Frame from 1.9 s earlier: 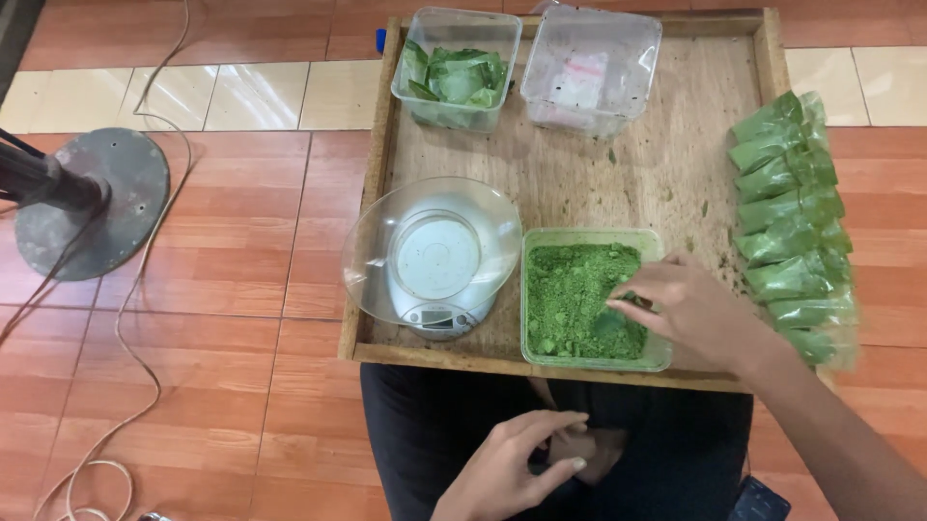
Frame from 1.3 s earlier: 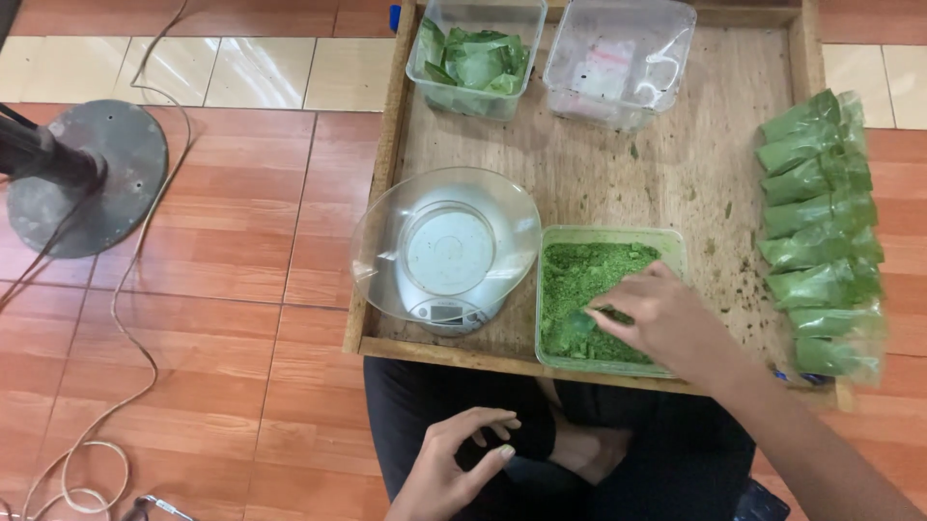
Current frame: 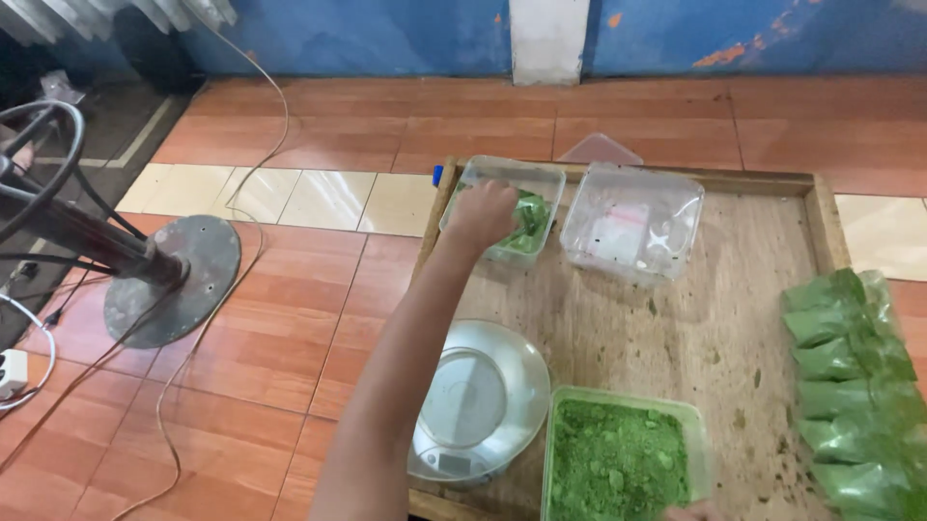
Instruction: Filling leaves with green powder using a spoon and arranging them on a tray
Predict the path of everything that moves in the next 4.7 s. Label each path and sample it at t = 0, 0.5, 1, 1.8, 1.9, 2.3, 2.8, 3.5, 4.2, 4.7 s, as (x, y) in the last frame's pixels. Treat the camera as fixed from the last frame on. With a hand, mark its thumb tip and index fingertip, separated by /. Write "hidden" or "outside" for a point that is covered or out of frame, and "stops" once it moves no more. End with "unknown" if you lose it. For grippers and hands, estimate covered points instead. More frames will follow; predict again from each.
green plastic spoon: hidden hidden hidden (598, 500) (586, 504) (646, 461) (646, 463) (639, 483) (720, 485) outside
small green leaf-like pouch: hidden hidden (500, 166) outside outside outside outside outside outside outside
left hand: (513, 216)/(505, 210) (511, 218)/(508, 211) (518, 195)/(499, 152) outside outside outside outside outside/(527, 517) outside/(595, 495) outside/(607, 498)

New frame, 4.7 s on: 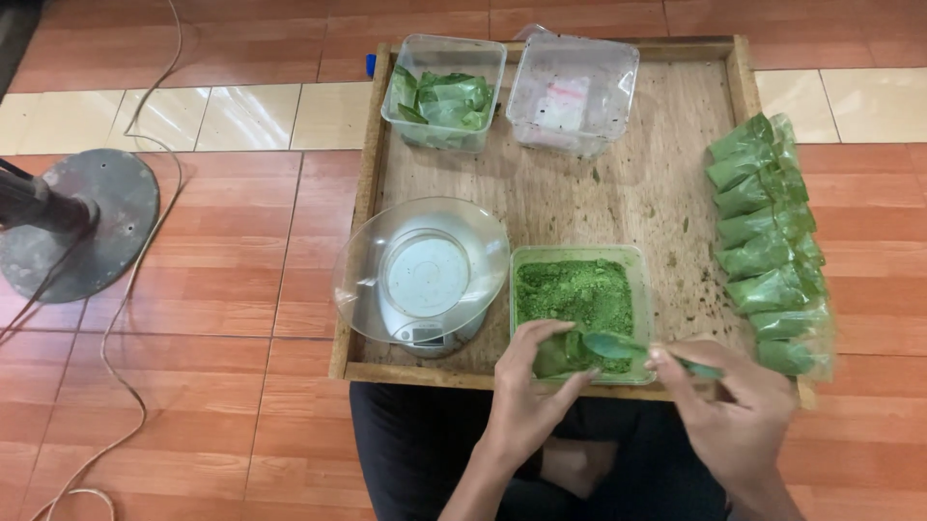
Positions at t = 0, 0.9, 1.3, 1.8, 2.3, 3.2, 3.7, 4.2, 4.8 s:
green plastic spoon: (645, 353) (650, 324) (649, 334) (611, 336) (644, 333) (646, 350) (612, 335) (633, 331) (665, 317)
small green leaf-like pouch: (562, 353) (539, 353) (568, 346) (523, 343) (523, 348) (569, 349) (517, 338) (536, 347) (563, 346)
left hand: (594, 370)/(571, 326) (572, 370)/(546, 322) (589, 365)/(572, 318) (545, 357)/(525, 319) (545, 365)/(520, 324) (603, 364)/(580, 319) (534, 352)/(522, 316) (555, 363)/(539, 319) (584, 364)/(568, 317)
right hand: (657, 349)/(662, 348) (655, 317)/(658, 312) (661, 329)/(654, 338) (619, 339)/(624, 333) (651, 329)/(650, 326) (645, 341)/(648, 348) (618, 338)/(625, 327) (638, 325)/(636, 329) (674, 308)/(674, 313)

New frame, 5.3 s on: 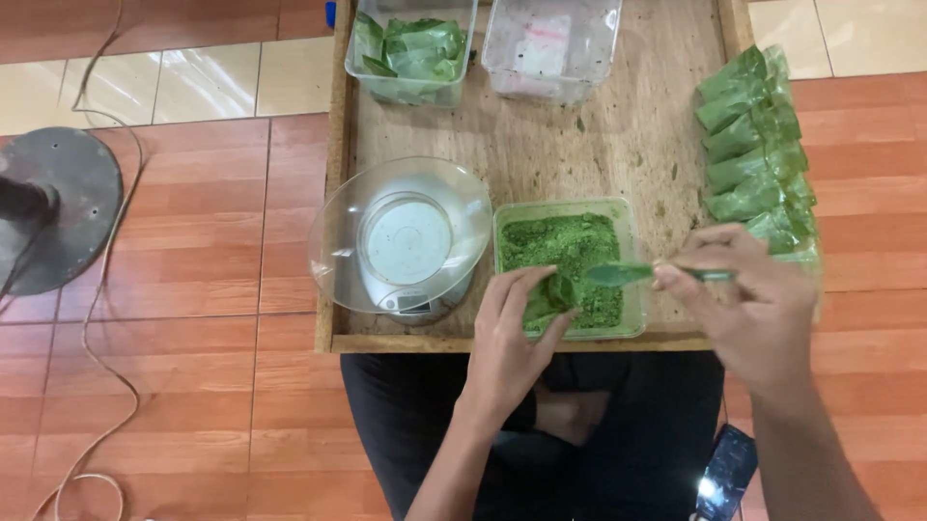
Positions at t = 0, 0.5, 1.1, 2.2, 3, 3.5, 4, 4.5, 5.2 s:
green plastic spoon: (652, 272) (650, 276) (586, 300) (584, 310) (586, 307) (603, 289) (605, 297) (640, 292) (586, 279)
small green leaf-like pouch: (547, 298) (551, 293) (514, 300) (504, 296) (461, 328) (464, 331) (474, 334) (554, 297) (509, 299)
left hand: (571, 311)/(552, 270) (573, 306)/(552, 262) (553, 308)/(524, 259) (521, 314)/(503, 274) (479, 349)/(464, 305) (479, 348)/(464, 307) (490, 349)/(475, 309) (578, 316)/(559, 270) (538, 313)/(512, 272)
right hand: (659, 274)/(665, 267) (647, 275)/(657, 269) (585, 295)/(593, 297) (592, 315)/(592, 301) (596, 304)/(599, 293) (610, 289)/(614, 282) (611, 297)/(611, 298) (642, 290)/(649, 284) (588, 285)/(593, 277)

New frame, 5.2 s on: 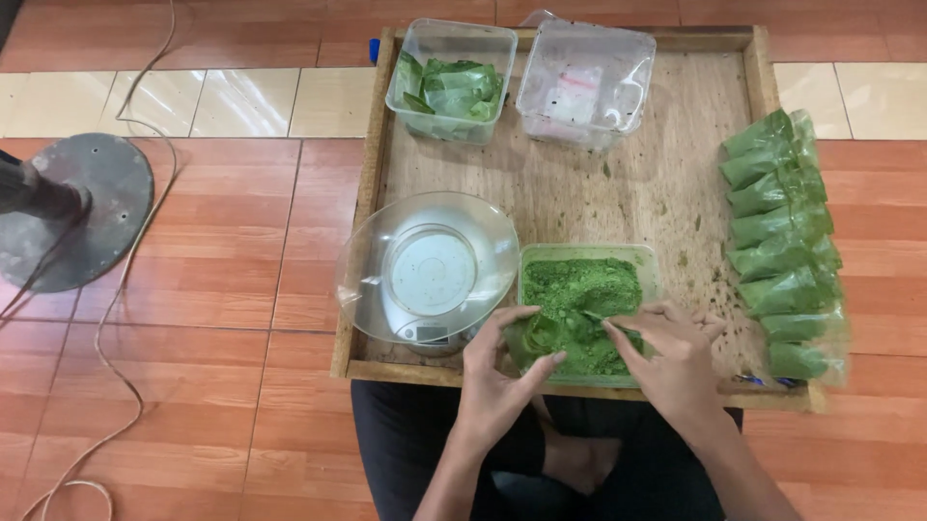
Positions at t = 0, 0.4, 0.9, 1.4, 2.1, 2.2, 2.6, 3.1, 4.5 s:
green plastic spoon: (608, 323) (653, 324) (686, 319) (658, 349) (622, 338) (639, 333) (680, 325) (679, 334) (635, 356)
small green leaf-like pouch: (533, 339) (550, 343) (575, 339) (574, 341) (536, 364) (538, 365) (566, 348) (561, 346) (587, 343)
left hand: (561, 355)/(537, 312) (579, 358)/(557, 311) (600, 360)/(585, 310) (607, 355)/(591, 311) (558, 385)/(533, 339) (562, 386)/(539, 338) (597, 370)/(574, 323) (597, 363)/(568, 320) (606, 359)/(597, 315)
right hand: (610, 329)/(615, 321) (662, 316)/(660, 320) (698, 316)/(701, 311) (664, 347)/(674, 342) (631, 337)/(629, 336) (647, 328)/(643, 334) (692, 316)/(696, 314) (684, 336)/(692, 329) (637, 352)/(646, 351)

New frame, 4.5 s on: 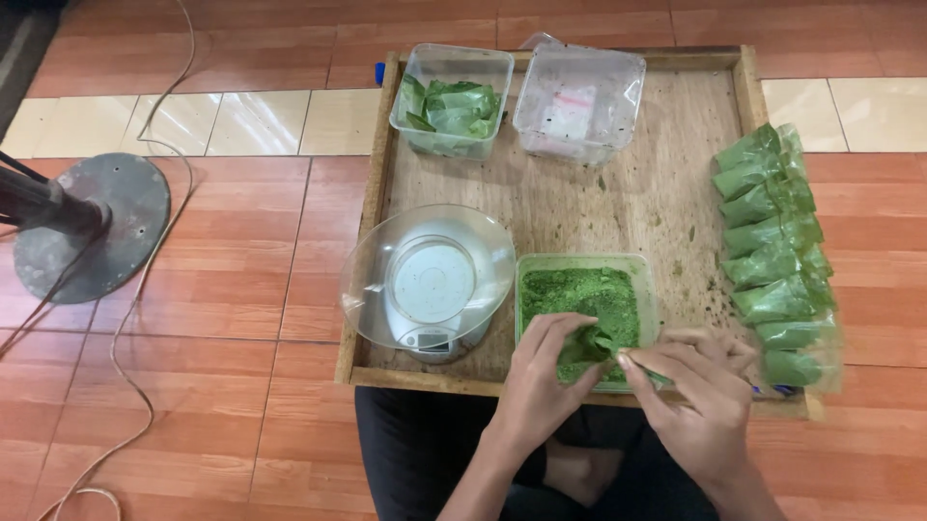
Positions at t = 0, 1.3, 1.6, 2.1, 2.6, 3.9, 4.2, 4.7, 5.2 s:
green plastic spoon: (627, 357) (655, 330) (652, 353) (643, 319) (653, 323) (605, 311) (655, 312) (668, 312) (626, 346)
small green leaf-like pouch: (582, 346) (571, 338) (588, 344) (526, 320) (545, 339) (541, 332) (550, 336) (576, 339) (567, 341)
left hand: (601, 362)/(591, 319) (595, 356)/(581, 309) (604, 362)/(593, 314) (538, 334)/(529, 299) (579, 349)/(555, 303) (567, 340)/(548, 302) (580, 348)/(558, 306) (596, 356)/(580, 309) (600, 357)/(578, 312)
right hand: (630, 354)/(638, 353) (667, 320)/(666, 324) (645, 345)/(649, 344) (647, 320)/(653, 319) (663, 316)/(665, 316) (607, 320)/(614, 313) (665, 305)/(671, 298) (681, 303)/(679, 306) (634, 342)/(639, 343)

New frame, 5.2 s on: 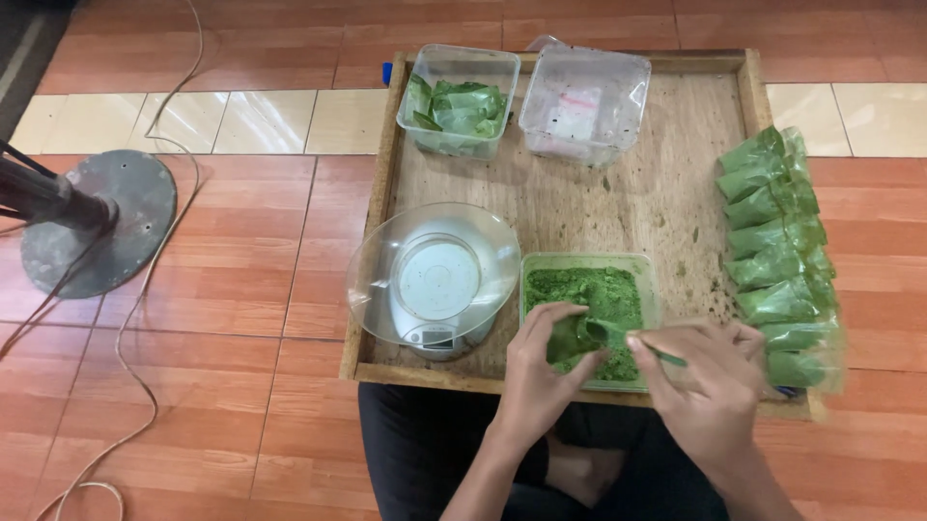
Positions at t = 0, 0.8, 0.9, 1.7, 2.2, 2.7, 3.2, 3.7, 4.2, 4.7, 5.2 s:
green plastic spoon: (632, 342) (649, 326) (658, 325) (632, 352) (615, 340) (661, 329) (641, 334) (663, 337) (654, 361) (616, 346) (668, 328)
small green leaf-like pouch: (572, 337) (554, 335) (562, 338) (587, 344) (533, 321) (559, 339) (572, 338) (576, 339) (587, 347) (553, 339) (568, 342)
left hand: (605, 353)/(583, 308) (584, 345)/(564, 306) (592, 349)/(572, 309) (607, 360)/(593, 316) (551, 333)/(535, 304) (588, 350)/(570, 311) (603, 352)/(583, 309) (599, 357)/(584, 312) (613, 362)/(600, 317) (580, 353)/(561, 312) (598, 361)/(578, 316)
right hand: (639, 338)/(644, 339) (657, 321)/(659, 319) (668, 317)/(669, 323) (633, 340)/(635, 345) (615, 346)/(620, 341) (669, 320)/(667, 328) (642, 335)/(646, 329) (671, 329)/(670, 331) (652, 348)/(660, 356) (612, 350)/(618, 342) (676, 317)/(679, 318)

